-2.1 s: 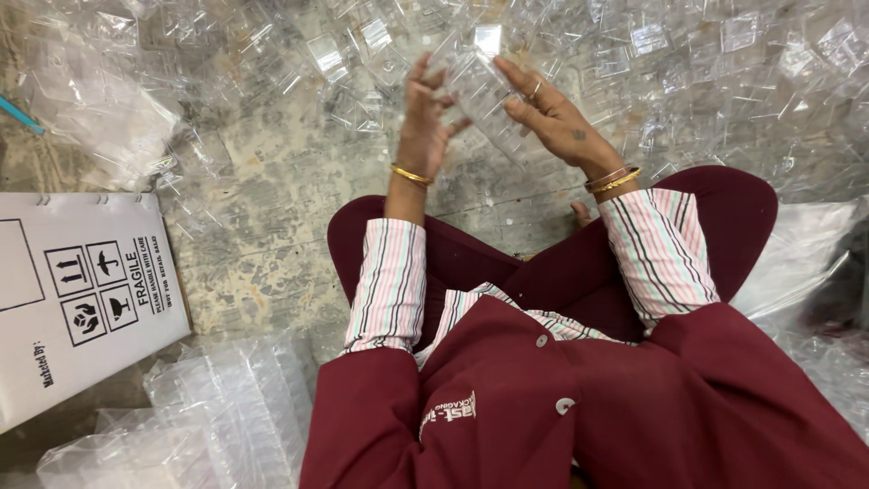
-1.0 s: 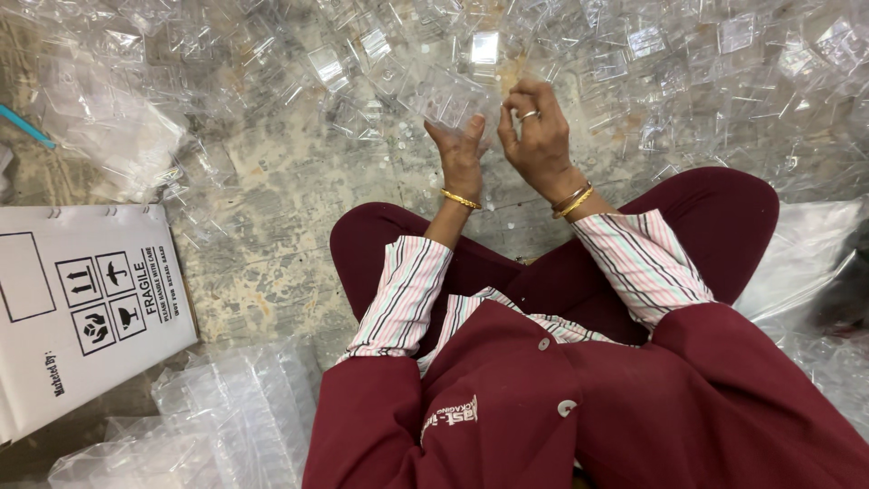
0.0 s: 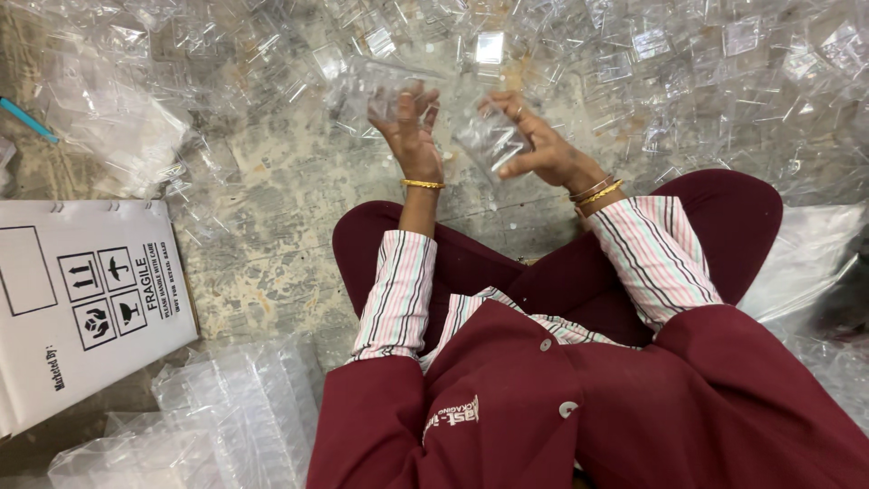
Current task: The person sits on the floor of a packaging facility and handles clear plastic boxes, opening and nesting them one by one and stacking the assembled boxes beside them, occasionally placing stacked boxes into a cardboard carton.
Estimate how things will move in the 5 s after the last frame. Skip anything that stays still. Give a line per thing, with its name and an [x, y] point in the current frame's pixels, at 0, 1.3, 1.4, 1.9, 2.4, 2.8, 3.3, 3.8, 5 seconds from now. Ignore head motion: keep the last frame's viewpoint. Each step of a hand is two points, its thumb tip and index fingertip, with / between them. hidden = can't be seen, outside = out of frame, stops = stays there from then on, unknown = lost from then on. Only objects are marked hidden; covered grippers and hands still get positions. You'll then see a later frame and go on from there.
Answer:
stack of clear plastic boxes: [387, 92] [441, 90] [444, 90] [379, 89] [422, 93] [433, 145] [266, 206] stops
clear plastic box: [492, 140] [483, 167] [492, 161] [493, 154] [487, 140] hidden hidden hidden hidden
stack of clear plastic boxes: hidden hidden hidden hidden hidden hidden hidden [541, 151] [516, 112]
left hand: [404, 99]/[380, 86] [443, 107]/[451, 83] [442, 108]/[447, 79] [383, 103]/[376, 74] [441, 123]/[431, 82] [445, 167]/[436, 134] [301, 203]/[223, 213] [408, 82]/[394, 49] [421, 70]/[399, 37]
right hand: [504, 172]/[481, 103] [507, 205]/[472, 145] [519, 197]/[478, 139] [509, 190]/[488, 123] [489, 178]/[485, 102] [481, 175]/[501, 71] [538, 139]/[528, 114] [538, 145]/[524, 120] [497, 139]/[519, 81]

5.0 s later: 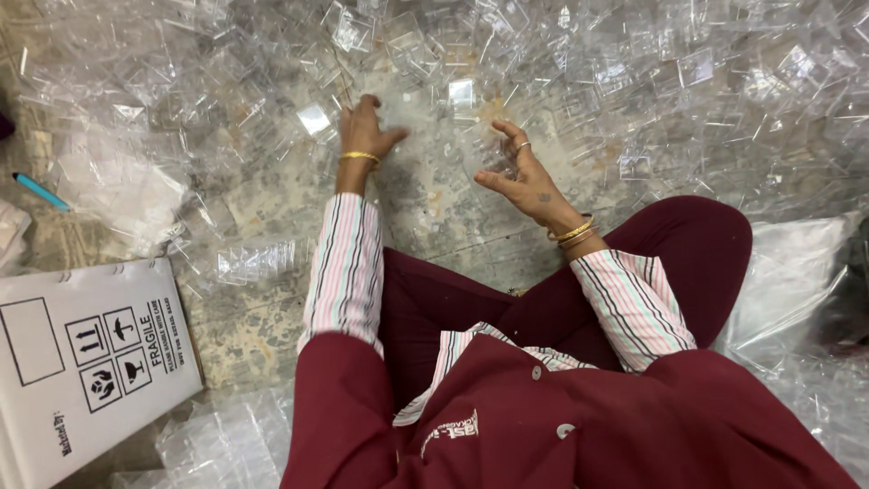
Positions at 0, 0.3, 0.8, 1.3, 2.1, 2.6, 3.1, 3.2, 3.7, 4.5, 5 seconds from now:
stack of clear plastic boxes: [257, 261] [257, 261] [257, 261] [257, 261] [257, 261] [257, 261] [257, 261] [257, 261] [268, 224] [406, 214] [569, 229]
stack of clear plastic boxes: [494, 152] [485, 144] [487, 139] [472, 153] [480, 133] [481, 146] [488, 146] [490, 148] [481, 150] hidden hidden
left hand: [403, 119]/[381, 90] [464, 137]/[454, 94] [452, 104]/[430, 86] [411, 94]/[410, 91] [387, 95]/[379, 78] [386, 105]/[346, 61] [303, 191]/[240, 206] [262, 215]/[191, 266] [297, 210]/[228, 217] [326, 273]/[240, 220] [507, 289]/[492, 233]
right hand: [478, 179]/[495, 123] [484, 165]/[511, 103] [488, 158]/[503, 110] [485, 165]/[492, 126] [498, 155]/[495, 123] [486, 163]/[490, 132] [499, 160]/[506, 107] [502, 155]/[507, 104] [494, 169]/[498, 115] [494, 234]/[496, 196] [552, 319]/[507, 312]

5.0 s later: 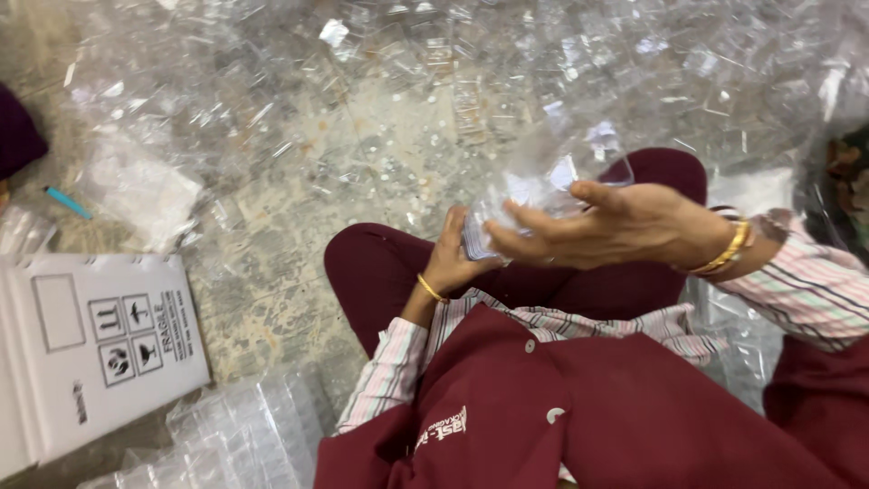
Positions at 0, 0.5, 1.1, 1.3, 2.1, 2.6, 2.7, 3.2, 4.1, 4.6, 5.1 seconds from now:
stack of clear plastic boxes: [543, 187] [411, 246] [399, 251] [400, 251] [364, 339] [304, 348] [293, 345] [322, 356] [246, 316] [317, 302] [273, 226]
clear plastic bag: hidden [746, 219] [734, 218] [729, 222] [494, 197] [475, 227] [499, 181] [464, 215] [422, 183] [505, 167] [480, 162]
left hand: [496, 259]/[477, 207] [473, 277]/[468, 257] [469, 274]/[462, 257] [469, 274]/[464, 256] [465, 264]/[467, 242] [420, 275]/[399, 234] [411, 284]/[376, 235] [449, 262]/[448, 241] [389, 274]/[343, 217] [466, 287]/[442, 232] [426, 285]/[413, 257]
right hand: [528, 251]/[484, 235] [696, 197]/[757, 171] [752, 213]/[804, 196] [760, 222]/[773, 215] [518, 264]/[520, 252] [530, 198]/[525, 199] [556, 164]/[550, 162] [458, 240]/[466, 233] [497, 192]/[495, 190] [488, 210]/[494, 214] [528, 177]/[543, 157]

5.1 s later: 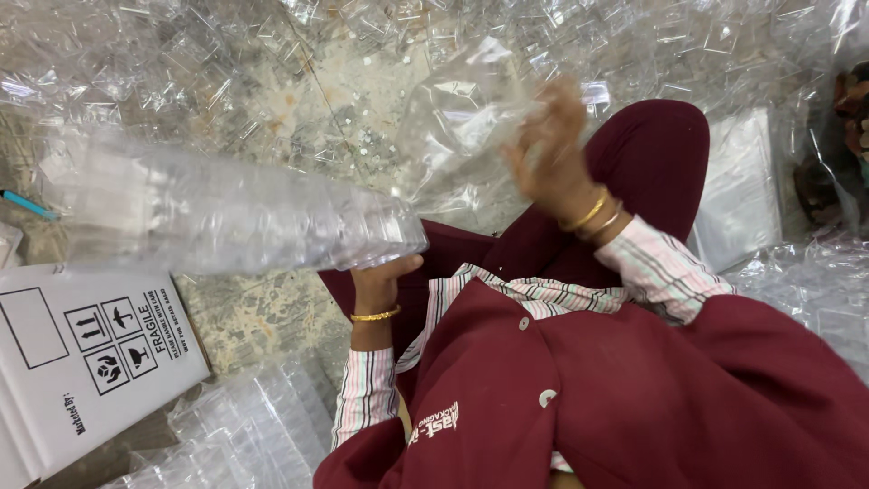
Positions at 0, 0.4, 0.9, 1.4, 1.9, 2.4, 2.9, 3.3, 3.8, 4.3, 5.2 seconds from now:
stack of clear plastic boxes: [244, 217] [230, 190] [413, 150] [452, 154] [439, 179] [501, 181] [495, 188] stops
clear plastic bag: [462, 129] [445, 144] [468, 46] [466, 130] [424, 194] [496, 202] [489, 210] stops
stack of clear plastic boxes: hidden hidden hidden hidden hidden hidden hidden [453, 39] [466, 84] [438, 92] [468, 43]
left hand: [416, 262]/[401, 235] [405, 262]/[381, 231] [381, 269]/[348, 223] [410, 253]/[367, 219] [453, 258]/[431, 223] [346, 199]/[347, 187] [370, 123]/[365, 94] [387, 100]/[385, 102] [449, 151]/[456, 126] [380, 112]/[383, 64] [368, 84]/[359, 36]
right hand: [515, 141]/[529, 118] [519, 131]/[473, 87] [517, 117]/[469, 7] [449, 220]/[370, 193] [396, 277]/[334, 267] [450, 250]/[441, 224] [441, 81]/[412, 75] [441, 72]/[453, 15] [455, 122]/[472, 48] [450, 113]/[447, 71] [473, 51]/[485, 13]

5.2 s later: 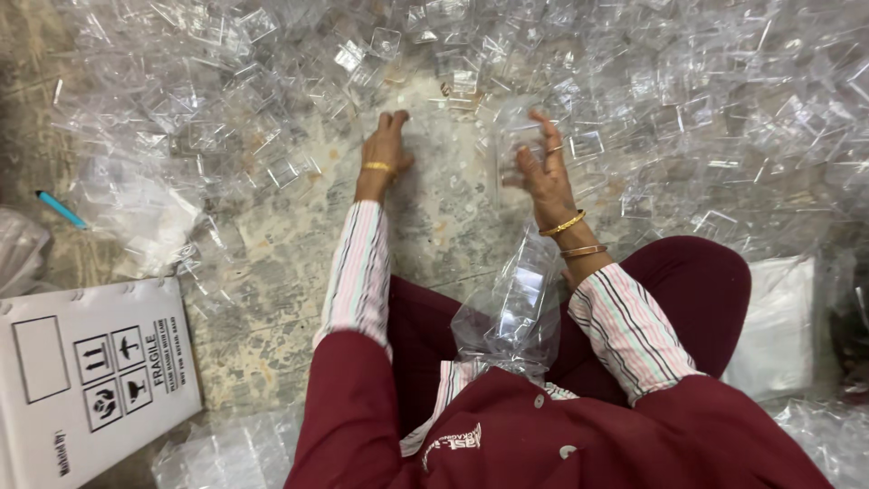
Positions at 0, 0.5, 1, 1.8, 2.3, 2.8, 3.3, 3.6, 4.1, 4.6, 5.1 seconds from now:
stack of clear plastic boxes: [519, 143] [530, 142] [526, 134] [464, 180] [452, 185] [319, 130] [321, 143] stops
stack of clear plastic boxes: hidden hidden hidden hidden hidden hidden [550, 115] [582, 139] [505, 186] [575, 135] [538, 136]
left hand: [411, 149]/[411, 105] [497, 206]/[484, 165] [381, 152]/[363, 120] [437, 198]/[447, 158] [452, 202]/[431, 149] [365, 130]/[297, 130] [427, 148]/[415, 119] [459, 180]/[456, 144] [476, 159]/[508, 150] [500, 171]/[490, 134] [469, 116]/[449, 99]
right hand: [523, 152]/[540, 114] [559, 151]/[556, 114] [555, 142]/[561, 108] [476, 208]/[478, 150] [472, 216]/[469, 164] [538, 111]/[582, 60] [520, 116]/[557, 75] [554, 167]/[583, 113] [508, 220]/[537, 127] [552, 152]/[576, 99] [541, 152]/[559, 95]

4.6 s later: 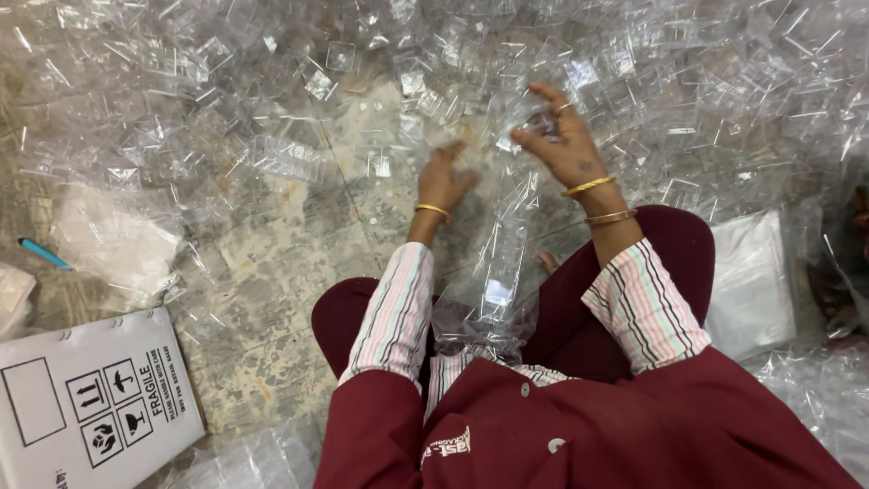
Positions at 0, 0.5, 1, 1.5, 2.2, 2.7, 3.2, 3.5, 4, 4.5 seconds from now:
stack of clear plastic boxes: [532, 120] [495, 125] [497, 122] [453, 156] [436, 152] [484, 118] [495, 110] [498, 108] [505, 98] [515, 94]
left hand: [468, 164]/[455, 130] [430, 114]/[409, 100] [410, 146]/[390, 119] [408, 156]/[415, 135] [388, 137]/[347, 115] [460, 160]/[416, 125] [468, 146]/[460, 138] [467, 146]/[462, 145] [475, 150]/[466, 138] [500, 184]/[494, 177]
right hand: [511, 139]/[529, 84] [500, 140]/[511, 83] [496, 140]/[511, 83] [482, 188]/[483, 130] [472, 177]/[470, 135] [518, 137]/[506, 86] [526, 141]/[524, 85] [517, 150]/[532, 92] [531, 136]/[537, 79] [534, 128]/[547, 72]

